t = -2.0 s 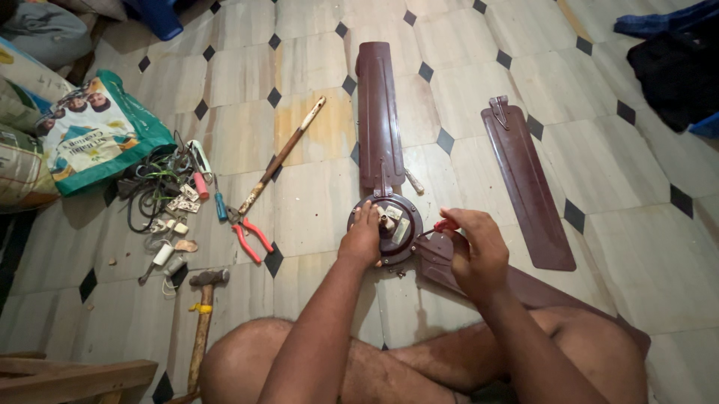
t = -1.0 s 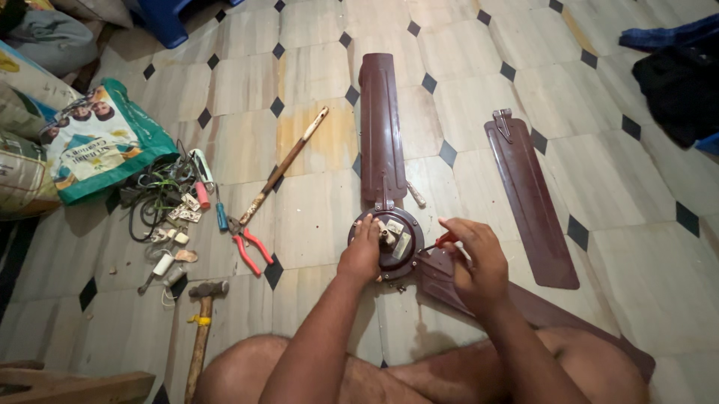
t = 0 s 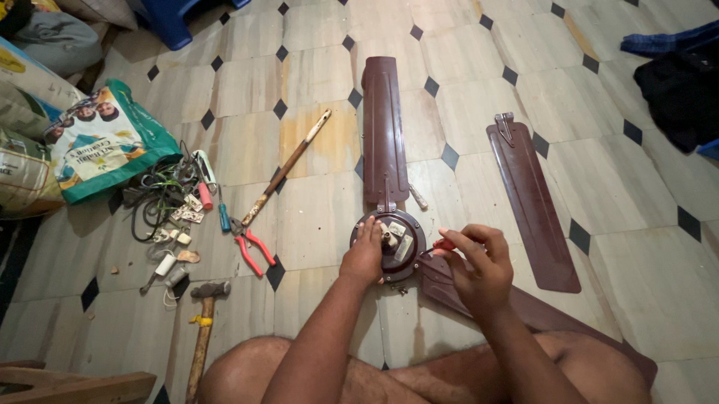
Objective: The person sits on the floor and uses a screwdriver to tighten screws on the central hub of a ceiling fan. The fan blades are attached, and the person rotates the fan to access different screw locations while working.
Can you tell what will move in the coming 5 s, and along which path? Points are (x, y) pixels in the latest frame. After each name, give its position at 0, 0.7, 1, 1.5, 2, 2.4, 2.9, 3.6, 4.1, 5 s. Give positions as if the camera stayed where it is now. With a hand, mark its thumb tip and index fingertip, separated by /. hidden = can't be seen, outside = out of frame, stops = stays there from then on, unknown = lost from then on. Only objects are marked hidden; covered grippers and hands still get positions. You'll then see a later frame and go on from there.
right hand: (436, 250)/(445, 232) (444, 243)/(445, 232) (441, 246)/(447, 229) (451, 243)/(448, 228) (448, 245)/(443, 227) (446, 245)/(442, 224) (446, 247)/(441, 225) (440, 245)/(445, 226) (444, 248)/(441, 225) (436, 252)/(439, 230)

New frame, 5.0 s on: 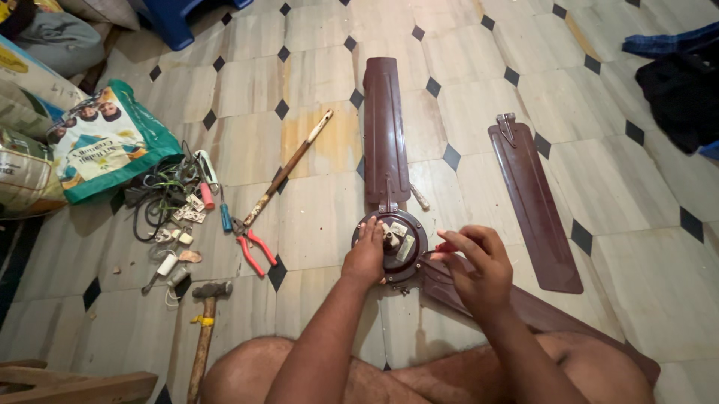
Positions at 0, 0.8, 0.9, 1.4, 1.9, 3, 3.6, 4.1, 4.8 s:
right hand: (438, 254)/(441, 232) (449, 246)/(452, 228) (455, 244)/(456, 227) (450, 248)/(455, 229) (445, 246)/(449, 227) (453, 245)/(457, 227) (447, 248)/(455, 230) (442, 250)/(452, 231) (451, 246)/(449, 226)

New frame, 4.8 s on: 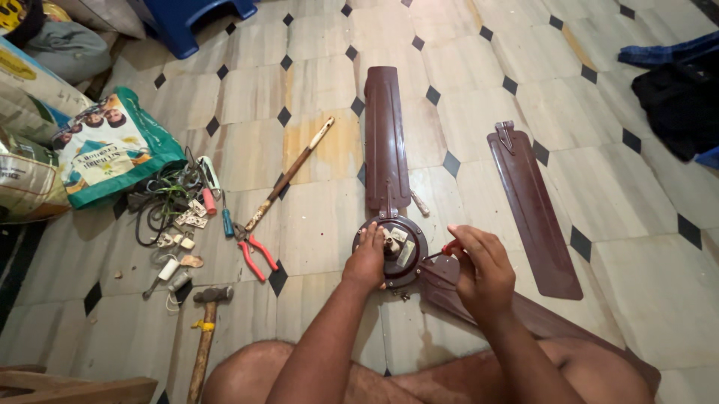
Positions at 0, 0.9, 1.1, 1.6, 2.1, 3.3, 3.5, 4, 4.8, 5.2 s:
red-handled screwdriver: (445, 250) (443, 259) (443, 259) (451, 201) (450, 228) (455, 248) stops
left hand: (380, 287)/(379, 227) (378, 287)/(371, 234) (372, 277)/(375, 265) (389, 232)/(374, 212) (394, 251)/(374, 222) (391, 280)/(374, 234) stops
right hand: (452, 249)/(450, 229) (444, 258)/(445, 239) (446, 256)/(447, 238) (459, 198)/(464, 176) (458, 220)/(461, 204) (468, 243)/(474, 221) (462, 246)/(470, 224) (463, 241)/(470, 225) stops

